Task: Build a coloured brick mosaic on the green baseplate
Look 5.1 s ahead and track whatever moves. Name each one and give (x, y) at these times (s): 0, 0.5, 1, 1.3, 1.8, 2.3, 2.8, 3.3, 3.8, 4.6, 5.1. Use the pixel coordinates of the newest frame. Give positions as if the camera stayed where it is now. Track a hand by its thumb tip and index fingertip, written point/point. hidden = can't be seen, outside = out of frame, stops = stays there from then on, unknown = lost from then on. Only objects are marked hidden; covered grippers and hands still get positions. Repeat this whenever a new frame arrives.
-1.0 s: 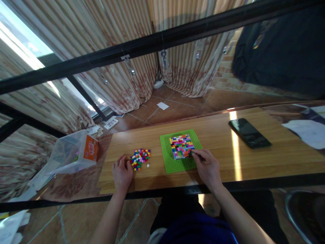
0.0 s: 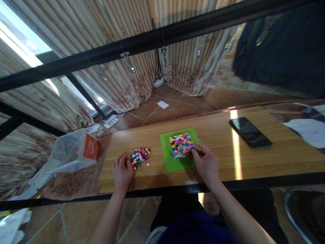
small white brick: (148, 164) (148, 164) (148, 164) (148, 164) (165, 162) (186, 160) (196, 149) (194, 148) (196, 149) (194, 148) hidden
right hand: (193, 149)/(194, 145) (193, 149)/(194, 144) (185, 156)/(182, 153) (154, 167)/(150, 168) (150, 167)/(149, 170) (187, 161)/(184, 161) (196, 149)/(193, 149) (195, 148)/(194, 146) (197, 148)/(195, 146) (195, 147)/(195, 145) (199, 150)/(195, 147)

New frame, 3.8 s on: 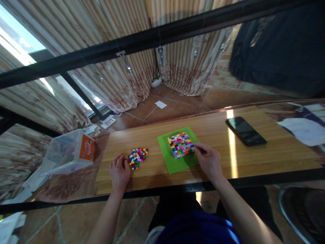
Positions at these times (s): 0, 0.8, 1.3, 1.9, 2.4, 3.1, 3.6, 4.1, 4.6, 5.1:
small dark brick: hidden hidden hidden hidden hidden (148, 158) (152, 163) (193, 157) (193, 149) (193, 149)
right hand: (194, 148)/(192, 146) (192, 146)/(192, 145) (196, 149)/(192, 147) (176, 158)/(170, 154) (148, 156)/(144, 154) (147, 158)/(149, 159) (152, 163)/(152, 167) (194, 159)/(192, 157) (193, 149)/(191, 149) (194, 150)/(191, 149)

